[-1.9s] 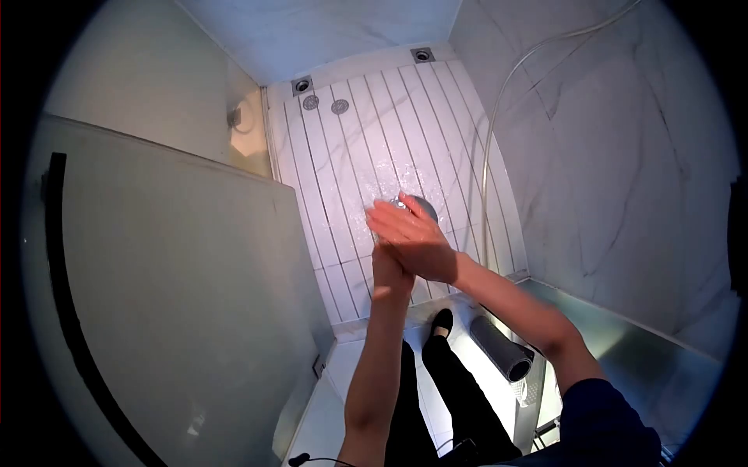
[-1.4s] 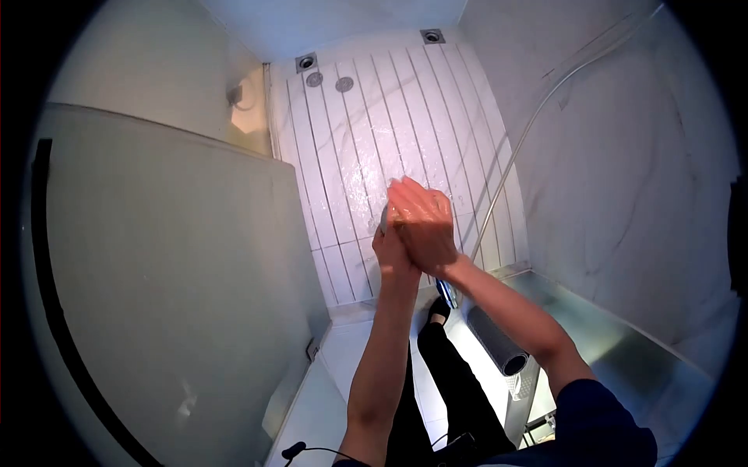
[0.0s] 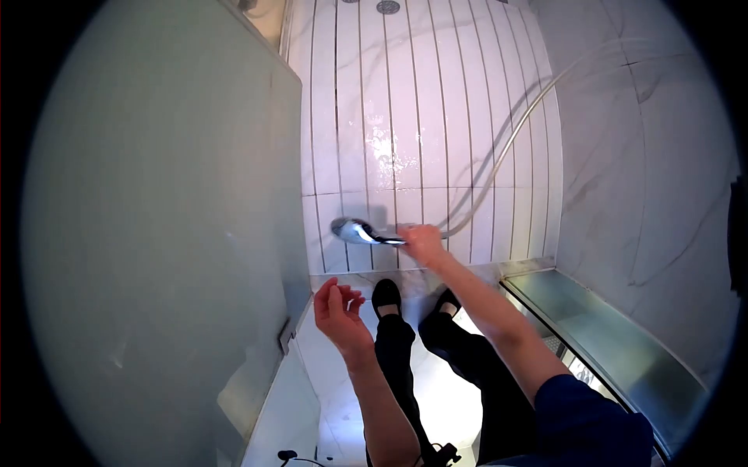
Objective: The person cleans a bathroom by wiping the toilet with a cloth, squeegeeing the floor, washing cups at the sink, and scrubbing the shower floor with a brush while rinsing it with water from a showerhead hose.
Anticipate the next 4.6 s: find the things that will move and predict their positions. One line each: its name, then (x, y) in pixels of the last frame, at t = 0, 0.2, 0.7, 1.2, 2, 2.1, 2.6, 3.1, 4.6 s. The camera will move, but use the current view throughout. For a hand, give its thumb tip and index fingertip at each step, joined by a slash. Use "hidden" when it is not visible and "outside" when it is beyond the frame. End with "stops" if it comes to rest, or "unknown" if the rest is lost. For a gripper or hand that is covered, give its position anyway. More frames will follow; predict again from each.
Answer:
chrome handheld showerhead with hose: (367, 235) (441, 237) (470, 161) (423, 177) (425, 285) (454, 269) (398, 285) (552, 144) hidden
left hand: (331, 290)/(334, 281) (347, 280)/(351, 272) (375, 268)/(382, 263) (390, 259)/(396, 255) (383, 256)/(396, 245) (385, 256)/(396, 250) (348, 263)/(357, 250) (288, 238)/(296, 234) unknown
right hand: (400, 245)/(406, 239) (464, 252)/(473, 247) (482, 188)/(497, 191) (444, 205)/(460, 204) (458, 300)/(465, 293) (469, 290)/(477, 284) (435, 299)/(439, 293) (537, 190)/(567, 212) unknown

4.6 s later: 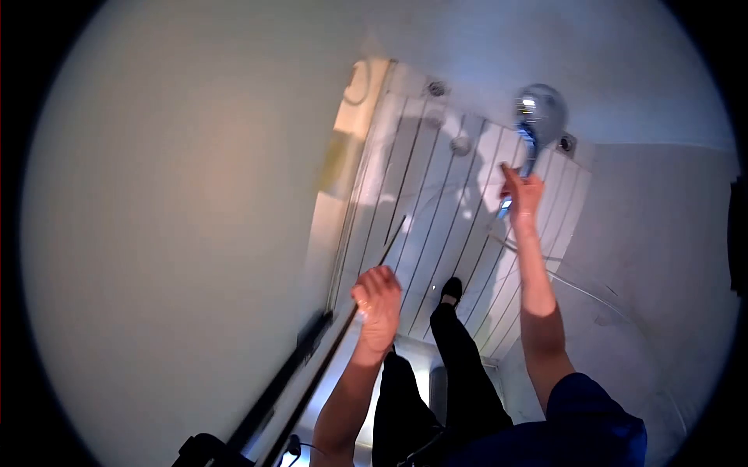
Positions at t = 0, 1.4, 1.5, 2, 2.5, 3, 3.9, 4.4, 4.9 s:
chrome handheld showerhead with hose: (532, 134) (520, 219) (549, 239) (596, 288) (449, 301) (438, 378) (470, 409) (468, 406) (462, 345)
left hand: (375, 285)/(374, 280) (368, 272)/(371, 273) (368, 270)/(371, 273) (364, 269)/(366, 269) (368, 270)/(369, 267) (454, 315)/(454, 303) (468, 403)/(475, 400) (468, 401)/(474, 399) (455, 333)/(462, 336)
right hand: (500, 168)/(505, 180) (512, 241)/(520, 246) (531, 256)/(535, 268) (568, 289)/(565, 304) (459, 324)/(473, 321) (441, 393)/(454, 391) (482, 426)/(484, 419) (488, 395)/(477, 390) (451, 348)/(454, 344)

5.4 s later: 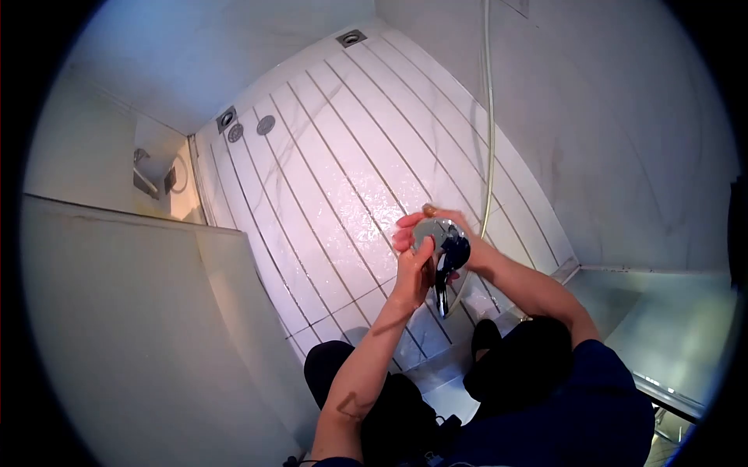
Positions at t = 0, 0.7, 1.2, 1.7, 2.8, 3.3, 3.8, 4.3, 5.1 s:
chrome handheld showerhead with hose: (444, 255) (433, 233) (379, 237) (396, 284) (380, 229) (373, 279) (377, 300) stops
left hand: (422, 235)/(440, 235) (406, 224)/(414, 219) (333, 222)/(357, 227) (397, 226)/(403, 223) (364, 220)/(376, 219) (340, 273)/(367, 264) (365, 325)/(359, 326) (389, 410)/(339, 380) outside
right hand: (429, 203)/(405, 219) (408, 238)/(415, 201) (397, 257)/(394, 274) (441, 311)/(459, 307) unknown

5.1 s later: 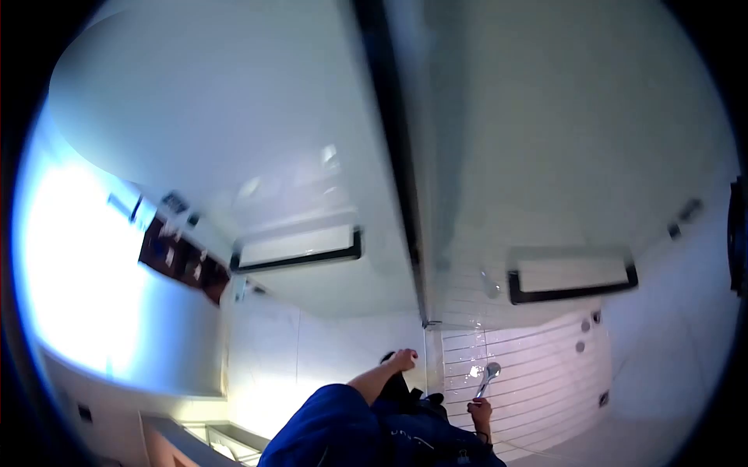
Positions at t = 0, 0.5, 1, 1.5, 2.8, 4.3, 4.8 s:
white scrub brush with blue bristles: hidden hidden hidden hidden hidden (263, 247) (285, 292)
left hand: (411, 365)/(415, 358) (314, 338)/(315, 335) (251, 342)/(253, 342) (253, 287)/(255, 288) (264, 252)/(264, 252) (267, 244)/(270, 246) (292, 290)/(301, 281)
right hand: (467, 405)/(472, 401) (312, 339)/(313, 333) (230, 279)/(231, 277) (255, 255)/(258, 254) (269, 242)/(273, 240) (255, 250)/(256, 248) (284, 292)/(292, 297)

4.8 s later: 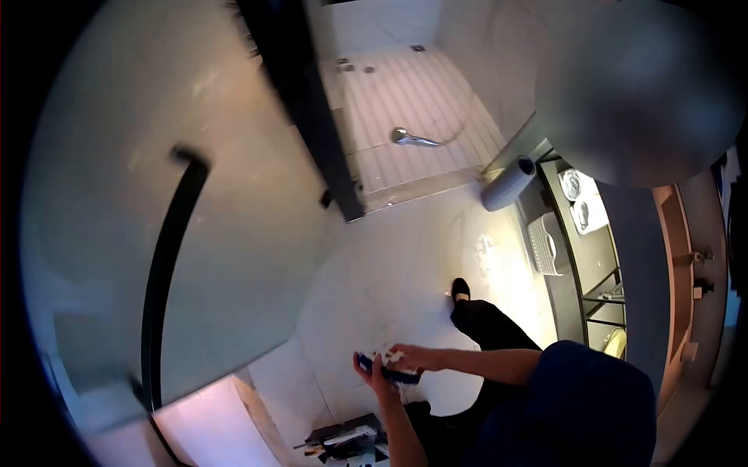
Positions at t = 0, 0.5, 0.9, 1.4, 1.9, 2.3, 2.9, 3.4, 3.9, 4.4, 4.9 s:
chrome handheld showerhead with hose: (409, 139) (409, 139) (409, 139) (407, 118) (394, 108) (380, 105) (367, 100) (372, 97) (386, 107) (402, 118) (397, 129)
white scrub brush with blue bristles: (389, 367) (495, 160) (465, 150) (427, 129) (420, 120) (411, 113) (393, 154) (383, 174) (408, 142) (446, 120) (456, 139)
left hand: (379, 356)/(356, 350) (466, 191)/(464, 191) (421, 133)/(420, 131) (416, 122)/(417, 118) (404, 108)/(402, 105) (392, 104)/(391, 101) (381, 97)/(379, 94) (386, 94)/(385, 89) (396, 103)/(392, 101) (416, 115)/(407, 116) (411, 130)/(403, 125)
right hand: (391, 363)/(391, 353) (491, 161)/(499, 161) (465, 157)/(469, 149) (429, 139)/(430, 127) (424, 138)/(424, 128) (413, 122)/(412, 112) (400, 153)/(389, 147) (382, 167)/(379, 166) (413, 139)/(410, 134) (448, 141)/(448, 132) (458, 138)/(459, 129)

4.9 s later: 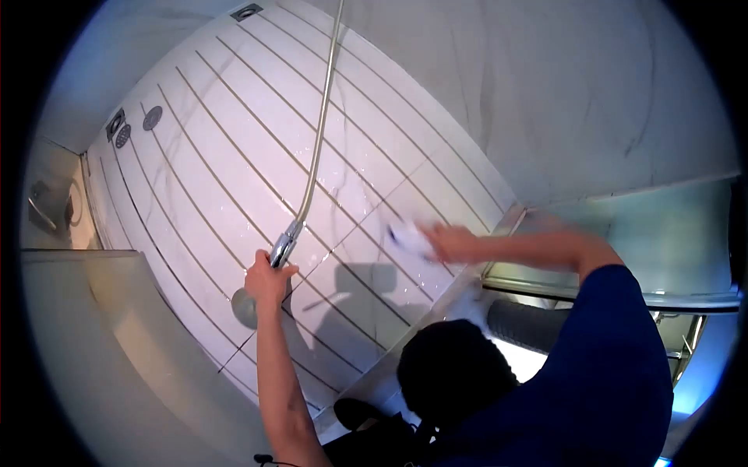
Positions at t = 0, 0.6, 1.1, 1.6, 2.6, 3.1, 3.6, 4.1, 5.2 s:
chrome handheld showerhead with hose: (264, 280) (264, 273) (268, 267) (261, 272) (224, 265) (222, 255) (212, 258) (243, 302) (249, 325)
white scrub brush with blue bristles: (411, 239) (428, 197) (472, 166) (479, 249) (311, 170) (252, 172) (232, 211) (183, 247) (142, 217)
left hand: (295, 267)/(269, 264) (295, 265)/(270, 259) (294, 263)/(270, 256) (291, 264)/(270, 256) (278, 257)/(271, 253) (265, 256)/(261, 251) (256, 252)/(251, 248) (283, 281)/(275, 279) (279, 278)/(266, 283)
right hand: (417, 235)/(409, 202) (437, 214)/(431, 180) (457, 168)/(482, 165) (467, 243)/(492, 242) (323, 191)/(318, 153) (273, 167)/(252, 149) (229, 180)/(211, 162) (191, 240)/(170, 240) (158, 228)/(142, 215)

